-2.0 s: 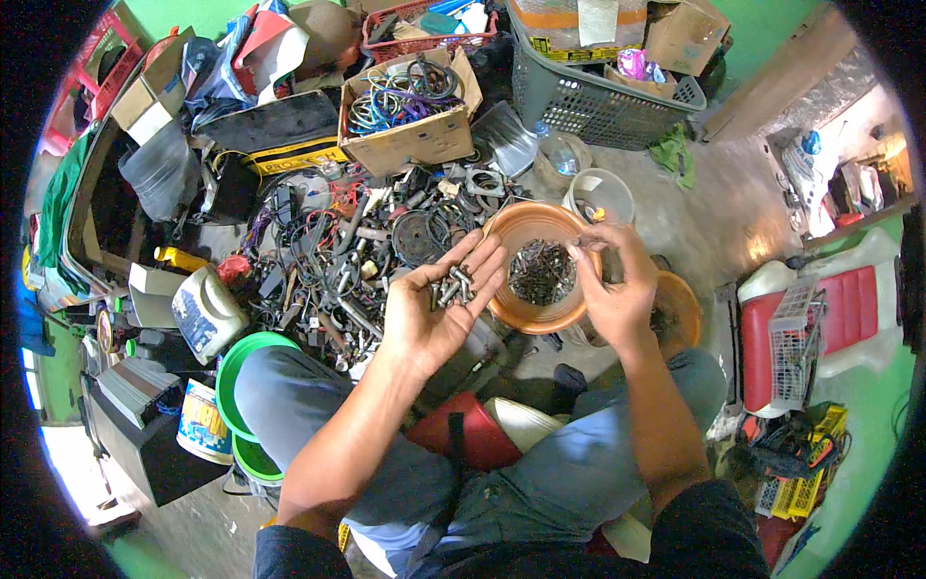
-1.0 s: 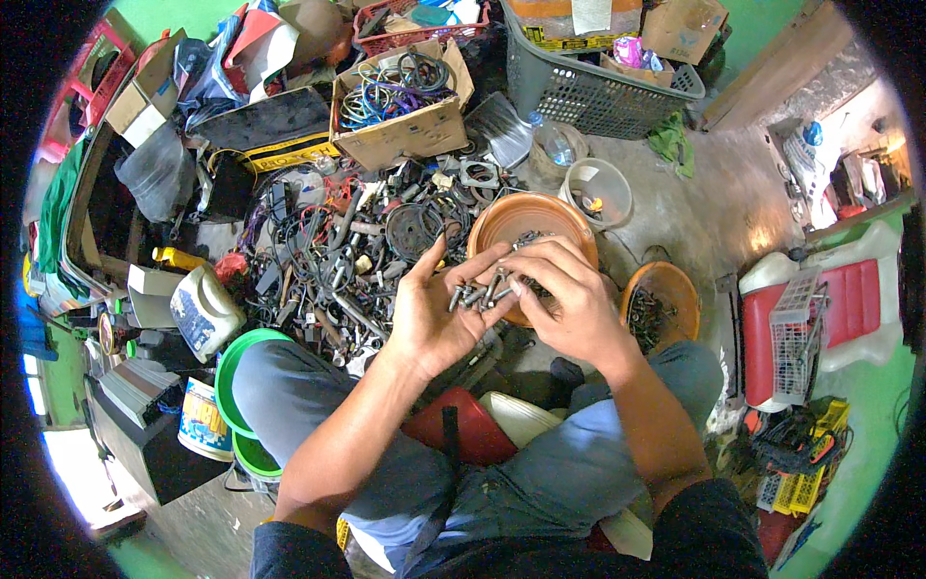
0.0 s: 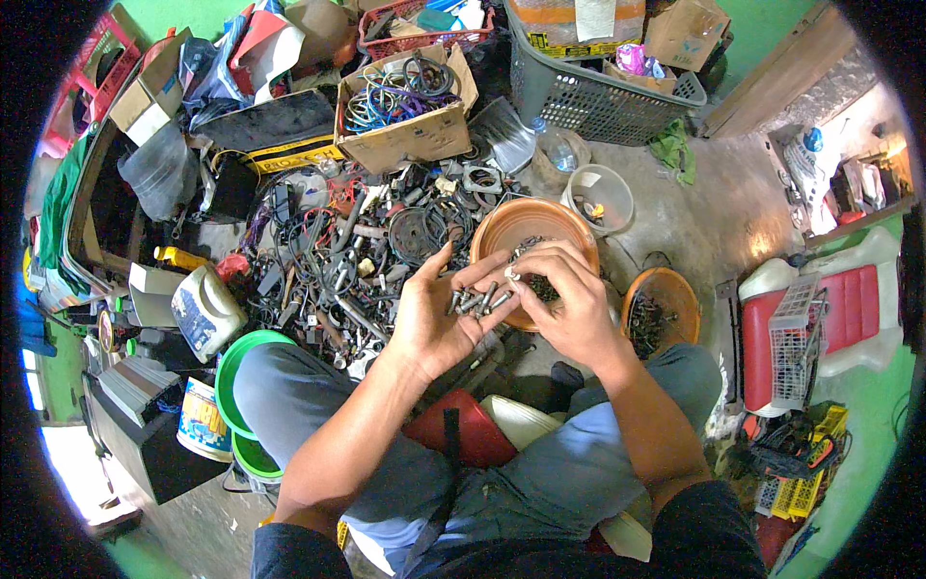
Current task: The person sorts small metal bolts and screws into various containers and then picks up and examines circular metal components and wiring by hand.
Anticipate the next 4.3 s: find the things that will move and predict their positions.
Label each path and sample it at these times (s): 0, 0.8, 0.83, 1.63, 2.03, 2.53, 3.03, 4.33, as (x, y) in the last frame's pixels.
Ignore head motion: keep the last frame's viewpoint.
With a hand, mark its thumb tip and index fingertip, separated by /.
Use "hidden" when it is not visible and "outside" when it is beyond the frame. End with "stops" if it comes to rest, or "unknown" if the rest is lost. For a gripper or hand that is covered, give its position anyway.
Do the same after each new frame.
small silver bolt: (512, 275) (551, 247) (549, 246) hidden hidden hidden hidden hidden
small metal bolt: hidden hidden hidden hidden hidden (496, 294) (538, 256) hidden
right hand: (520, 284)/(519, 262) (553, 260)/(566, 252) (552, 259)/(564, 251) (510, 304)/(489, 284) (507, 309)/(497, 291) (508, 302)/(510, 288) (542, 266)/(550, 251) (499, 312)/(500, 295)

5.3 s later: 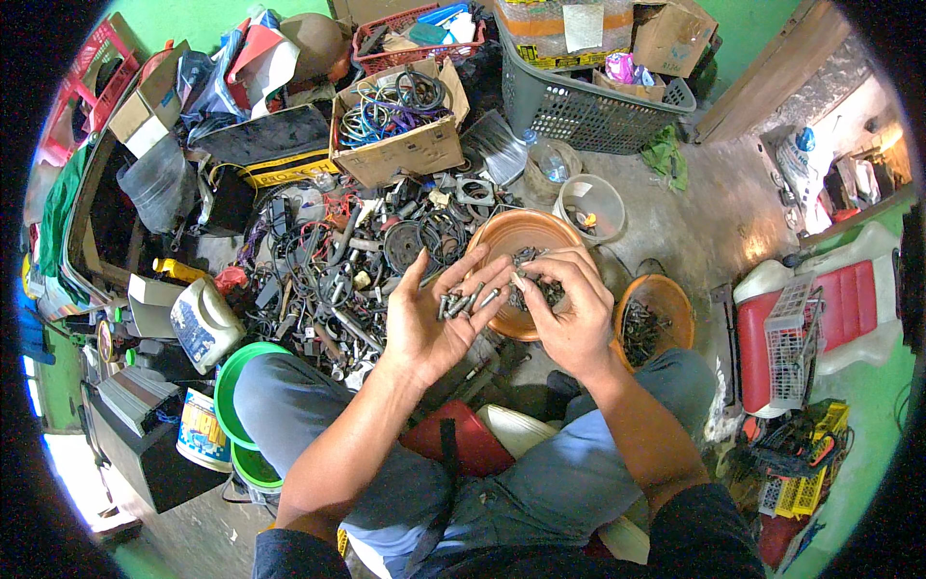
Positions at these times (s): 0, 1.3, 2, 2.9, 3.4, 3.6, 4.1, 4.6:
handful of metal bolts: (464, 303) (466, 317) (470, 323) (471, 313) (473, 313) stops
short hex bolt: hidden hidden hidden (493, 294) (517, 278) (525, 264) (529, 257) (557, 240)
left hand: (424, 248)/(485, 247) (445, 259)/(507, 272) (446, 261)/(501, 277) (443, 257)/(498, 266) (442, 256)/(500, 264) (443, 254)/(501, 262) (453, 266)/(498, 261) (474, 282)/(490, 256)
right hand: (528, 280)/(533, 266) (491, 320)/(479, 297) (486, 328)/(478, 305) (502, 303)/(507, 289) (523, 284)/(532, 267) (531, 277)/(540, 262) (540, 270)/(540, 261) (555, 251)/(560, 241)

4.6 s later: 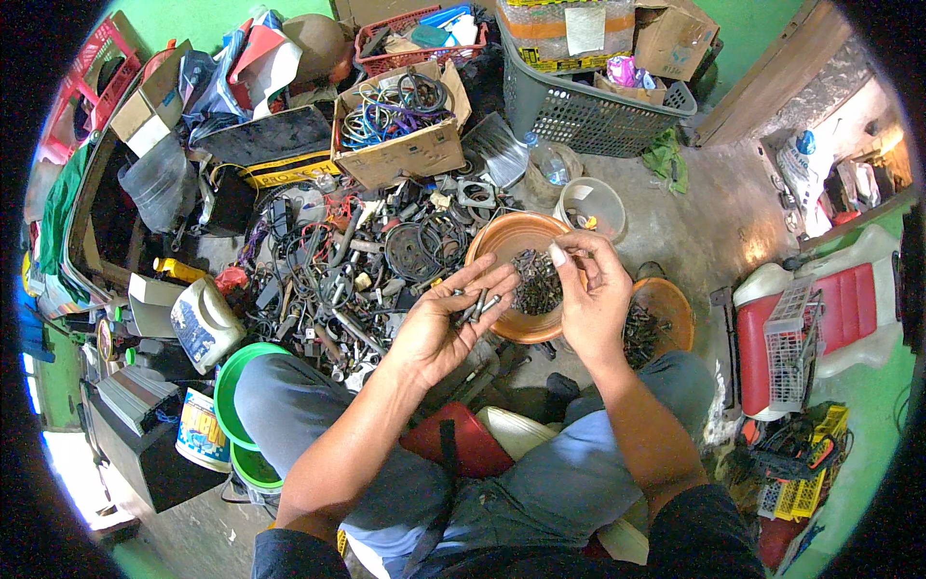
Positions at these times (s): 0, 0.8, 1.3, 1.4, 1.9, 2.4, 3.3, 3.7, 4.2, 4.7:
handful of metal bolts: (475, 308) (472, 313) (470, 322) (470, 324) (474, 328) (479, 319) (476, 313) (475, 314) (469, 318) (476, 314)
small metal screw: hidden hidden hidden hidden (477, 305) (515, 270) (530, 260) hidden hidden hidden
left hand: (475, 285)/(491, 259) (456, 271)/(493, 265) (460, 275)/(489, 276) (461, 277)/(488, 278) (467, 281)/(492, 285) (464, 272)/(501, 268) (460, 270)/(499, 261) (454, 269)/(495, 259) (458, 273)/(497, 264) (462, 271)/(499, 265)
right hand: (556, 254)/(561, 244) (499, 316)/(487, 297) (488, 322)/(484, 304) (489, 321)/(486, 306) (490, 322)/(491, 312) (525, 281)/(533, 270) (539, 271)/(544, 259) (514, 298)/(509, 283) (491, 325)/(484, 304) (518, 285)/(519, 279)

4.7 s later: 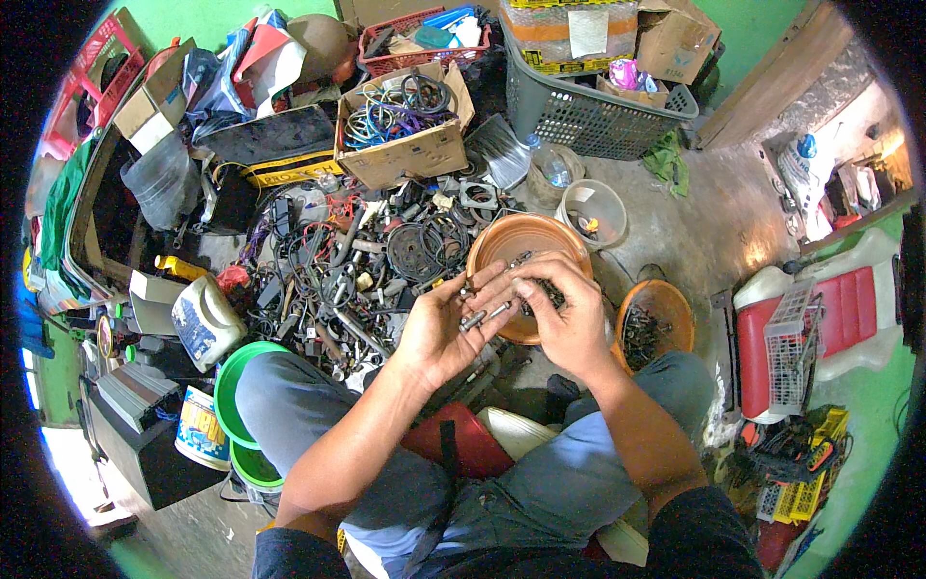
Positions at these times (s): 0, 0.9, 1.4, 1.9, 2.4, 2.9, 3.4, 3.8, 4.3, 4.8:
silver-headed bolt: (517, 281) (562, 254) (559, 253) (566, 244) (567, 271) (574, 283) hidden hidden hidden hidden
long silver bolt: (498, 310) (489, 303) (484, 303) (483, 303) (482, 314) (495, 314) (507, 309) (508, 312) (565, 277) (562, 272)
left hand: (464, 271)/(501, 266) (456, 271)/(492, 260) (464, 276)/(484, 261) (464, 281)/(484, 260) (472, 281)/(490, 269) (490, 283)/(508, 269) (457, 256)/(514, 260) (460, 259)/(514, 260) (483, 276)/(503, 263) (488, 275)/(504, 281)
right hand: (520, 285)/(521, 279) (553, 260)/(563, 245) (551, 257)/(561, 244) (558, 251)/(567, 238) (567, 276)/(572, 264) (575, 290)/(576, 280) (531, 314)/(529, 296) (524, 319)/(531, 304) (561, 288)/(573, 276) (563, 287)/(578, 279)

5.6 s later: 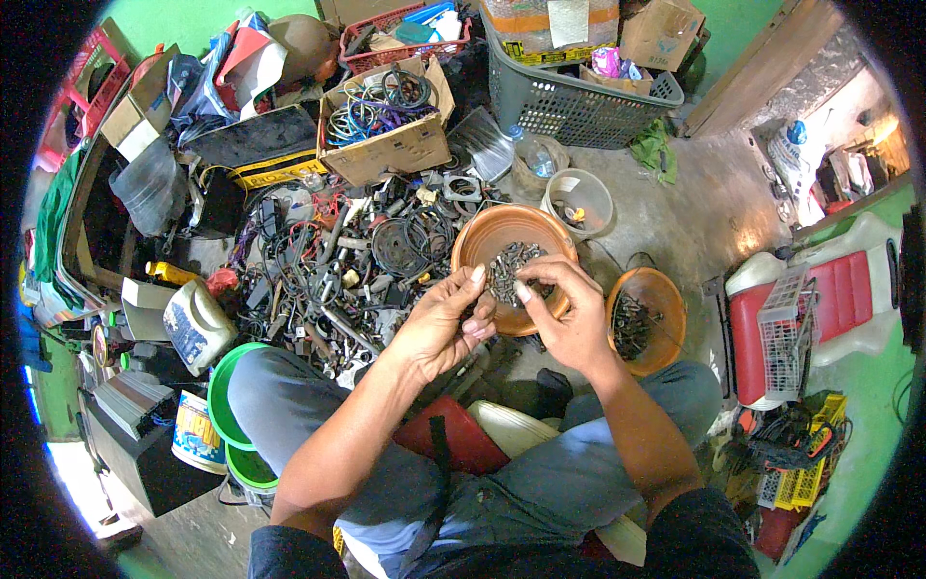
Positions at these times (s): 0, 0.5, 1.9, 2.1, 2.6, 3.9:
short silver bolt: hidden (496, 301) (530, 272) (527, 274) (534, 270) (541, 261)
left hand: (479, 265)/(485, 284) (489, 276)/(501, 296) (471, 263)/(479, 290) (480, 275)/(487, 285) (480, 278)/(495, 280) (475, 296)/(485, 256)
right hand: (524, 289)/(525, 275) (506, 312)/(509, 295) (535, 285)/(540, 270) (534, 285)/(537, 272) (541, 284)/(544, 276) (538, 280)/(548, 263)

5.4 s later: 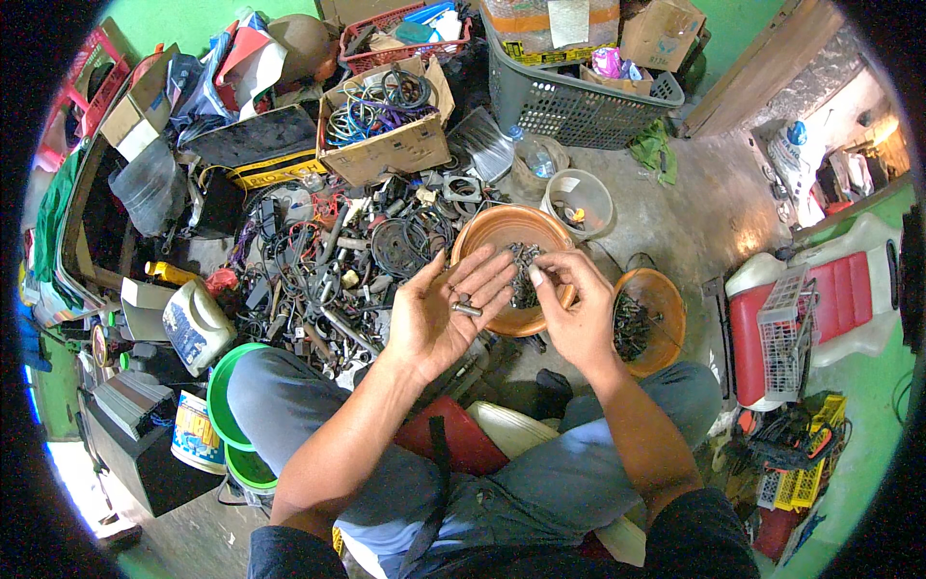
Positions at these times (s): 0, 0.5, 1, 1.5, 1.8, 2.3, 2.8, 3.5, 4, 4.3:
handful of metal bolts: (462, 300) (476, 302) (477, 302) hidden hidden hidden (464, 295) (480, 307) (467, 299) (477, 301)
thick gray metal stud: (467, 310) (478, 314) (508, 287) (552, 277) (577, 258) (574, 261) hidden hidden hidden hidden
small dark screw: hidden hidden hidden hidden hidden hidden (467, 288) (528, 277) (558, 254) hidden
left hand: (442, 249)/(492, 247) (434, 245)/(500, 247) (474, 275)/(496, 250) (471, 280)/(489, 268) (460, 275)/(482, 270) (462, 278)/(481, 261) (435, 247)/(495, 256) (433, 243)/(509, 257) (414, 240)/(489, 241) (417, 242)/(484, 238)
right hand: (537, 277)/(541, 264) (497, 326)/(492, 305) (528, 286)/(527, 279) (563, 251)/(545, 259) (591, 236)/(576, 250) (584, 240)/(569, 251) (535, 271)/(534, 266) (530, 280)/(530, 280) (558, 259)/(561, 252) (540, 275)/(537, 259)

